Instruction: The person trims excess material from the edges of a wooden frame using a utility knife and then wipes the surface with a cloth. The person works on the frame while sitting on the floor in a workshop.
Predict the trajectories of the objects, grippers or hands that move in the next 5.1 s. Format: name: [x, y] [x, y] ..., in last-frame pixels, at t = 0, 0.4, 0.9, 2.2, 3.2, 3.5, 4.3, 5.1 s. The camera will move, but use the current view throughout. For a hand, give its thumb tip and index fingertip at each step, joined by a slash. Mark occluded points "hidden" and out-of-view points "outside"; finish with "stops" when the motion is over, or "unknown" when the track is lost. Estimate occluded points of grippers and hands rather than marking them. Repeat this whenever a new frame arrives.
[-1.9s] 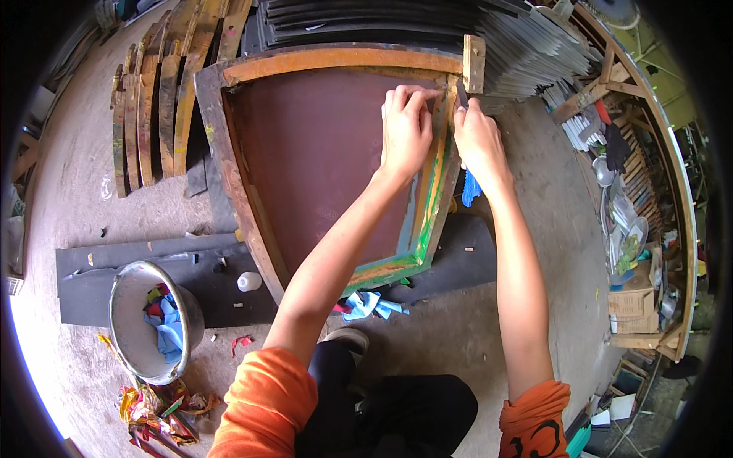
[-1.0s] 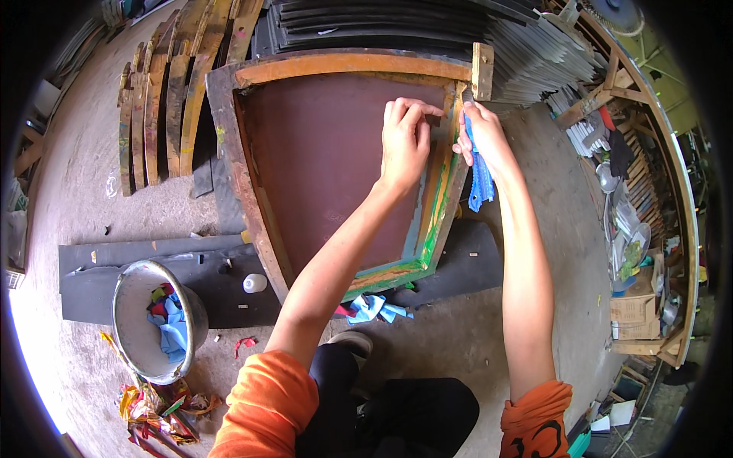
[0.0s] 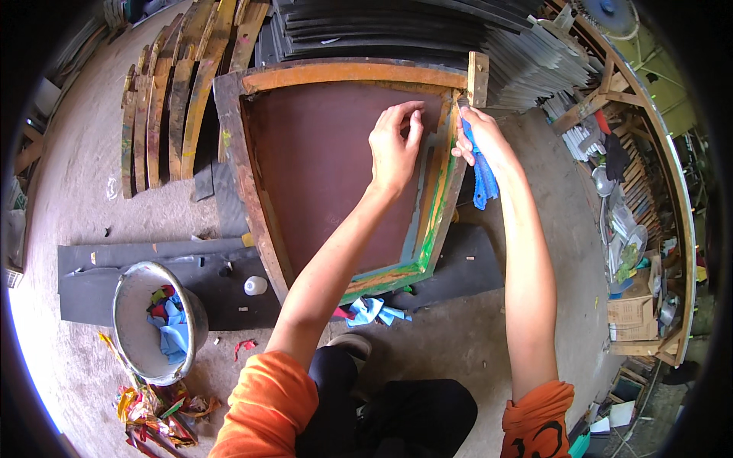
blue utility knife: [480, 169] [486, 202] [448, 264] [440, 291] stops
green-stained tape strip: [441, 200] [441, 200] [441, 200] [444, 192] [437, 192] [440, 192] [436, 179] [424, 187]
left hand: [417, 114]/[418, 105] [421, 109]/[417, 103] [457, 98]/[442, 89] [451, 100]/[447, 92] [438, 101]/[427, 101] [437, 110]/[438, 103] [426, 117]/[415, 116] [391, 198]/[386, 194]
right hand: [463, 108]/[458, 125] [465, 126]/[463, 144] [443, 257]/[450, 255] [469, 84]/[465, 75] [465, 82]/[460, 72] [465, 83]/[463, 71] [462, 82]/[460, 71] [474, 83]/[472, 72]

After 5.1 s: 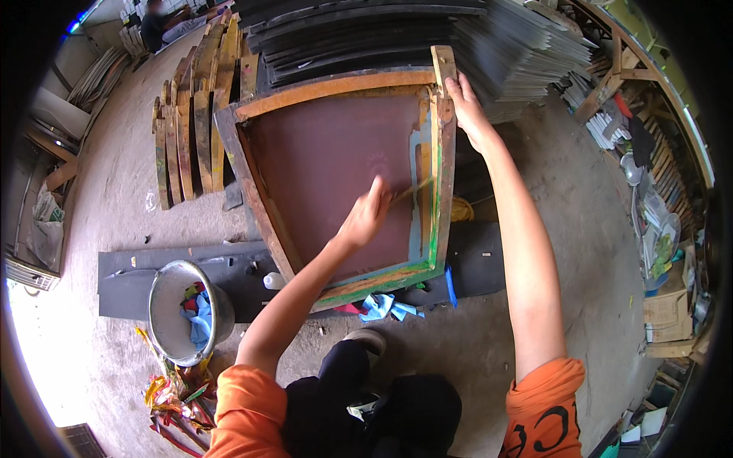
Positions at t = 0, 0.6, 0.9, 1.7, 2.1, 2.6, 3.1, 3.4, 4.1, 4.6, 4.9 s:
green-stained tape strip: [424, 184] [411, 221] [381, 275] [324, 311] [317, 294] [218, 333] [140, 369] [159, 396] [156, 400] hidden hidden
left hand: [387, 196]/[382, 193] [389, 246]/[385, 238] [345, 303]/[340, 303] [308, 317]/[305, 316] [313, 279]/[309, 269] [141, 315]/[142, 283] [134, 383]/[128, 374] [157, 407]/[155, 405] [183, 418]/[180, 411] [156, 338]/[158, 330] [340, 242]/[346, 228]
right hand: [448, 77]/[453, 67] [433, 161]/[453, 148] [432, 157]/[453, 145] [432, 196]/[453, 188] [436, 212]/[467, 187] [239, 301]/[239, 292] [161, 324]/[162, 318] [174, 370]/[173, 364] [146, 371]/[145, 365] [340, 257]/[340, 250] [497, 209]/[484, 210]

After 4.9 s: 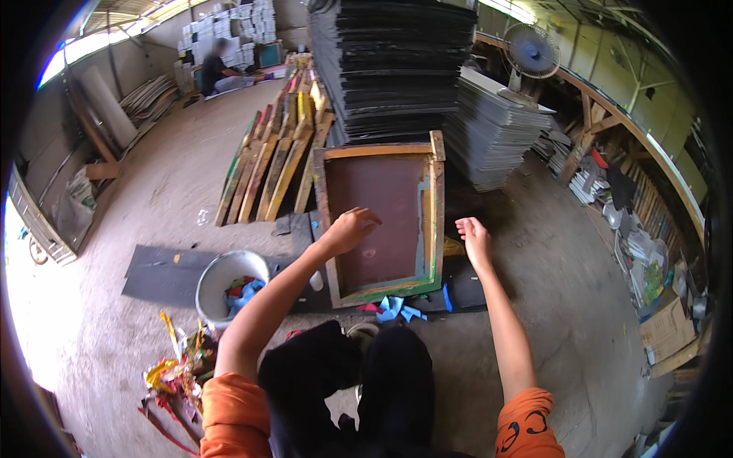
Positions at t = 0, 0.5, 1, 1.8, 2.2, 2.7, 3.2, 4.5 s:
left hand: [374, 225]/[378, 220] [422, 167]/[421, 166] [437, 159]/[431, 160] [439, 160]/[432, 161] [440, 161]/[434, 161] [444, 161]/[438, 163] stops
right hand: [465, 219]/[458, 223] [433, 132]/[432, 129] [446, 137]/[444, 128] [448, 137]/[446, 128] [450, 138]/[448, 128] [453, 139]/[450, 129] stops

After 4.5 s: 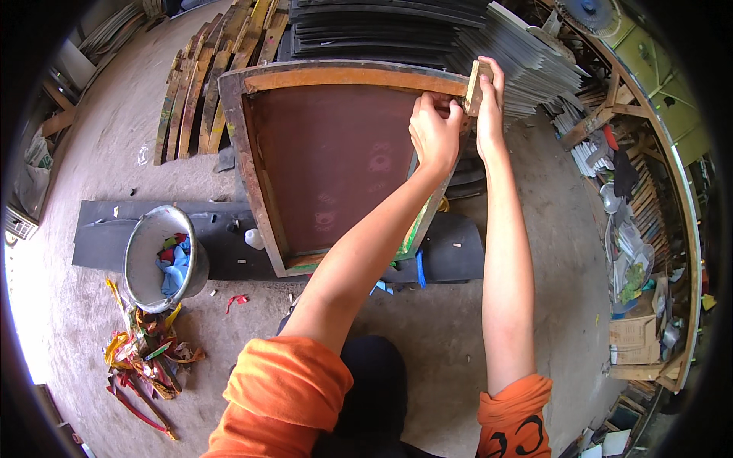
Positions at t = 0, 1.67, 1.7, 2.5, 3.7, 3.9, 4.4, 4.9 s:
right hand: [486, 77]/[482, 60] [482, 84]/[487, 65] [481, 84]/[487, 65] [482, 88]/[490, 69] [484, 91]/[493, 70] [485, 92]/[494, 69] [488, 92]/[496, 70] [489, 95]/[498, 74]

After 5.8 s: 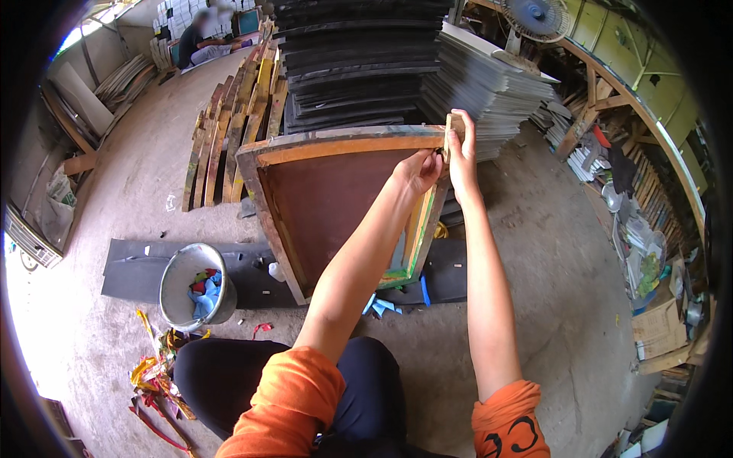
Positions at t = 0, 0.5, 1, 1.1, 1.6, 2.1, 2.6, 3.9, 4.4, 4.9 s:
wooden screen frame with maroon mesh: [346, 215] [346, 213] [352, 216] [351, 218] [350, 217] [350, 218] [348, 220] [349, 235] [349, 223] [347, 220]
yellow-brown tape strip: [439, 153] [406, 160] [379, 169] [378, 167] [392, 167] [418, 174] hidden [260, 189] [285, 210] [269, 222]
left hand: [428, 144]/[430, 145] [398, 158]/[400, 160] [368, 159]/[381, 161] [363, 153]/[376, 152] [382, 156]/[390, 155] [405, 159]/[412, 166] [390, 157]/[402, 160] [237, 187]/[248, 200] [259, 225]/[268, 243] [244, 244]/[256, 259]
right hand: [451, 130]/[456, 111] [451, 127]/[455, 110] [454, 131]/[467, 117] [443, 132]/[471, 116] [403, 138]/[401, 126] [406, 139]/[402, 128] [401, 138]/[400, 127] [326, 165]/[341, 135] [320, 151]/[340, 129] [319, 148]/[340, 126]

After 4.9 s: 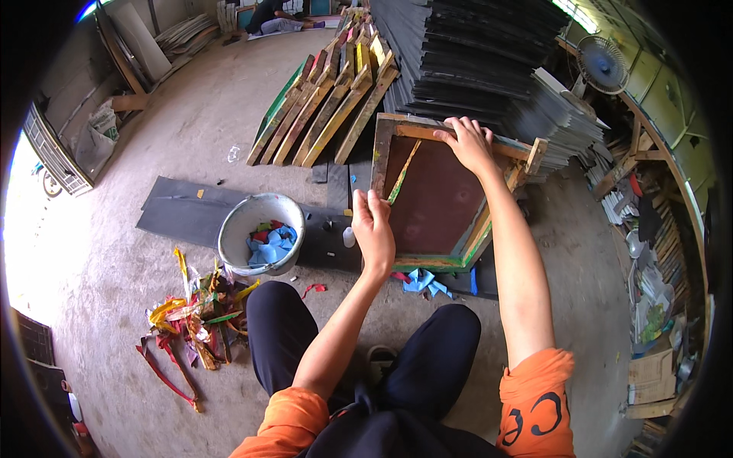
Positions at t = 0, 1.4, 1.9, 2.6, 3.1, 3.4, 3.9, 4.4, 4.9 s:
yellow-brown tape strip: [401, 179] [409, 153] [409, 158] [404, 161] [372, 182] [402, 163] [433, 159] [436, 156] [398, 141]
left hand: [372, 191]/[377, 207] [409, 156]/[404, 165] [408, 165]/[404, 175] [402, 153]/[403, 164] [345, 202]/[338, 199] [370, 150]/[369, 155] [418, 137]/[410, 140] stops

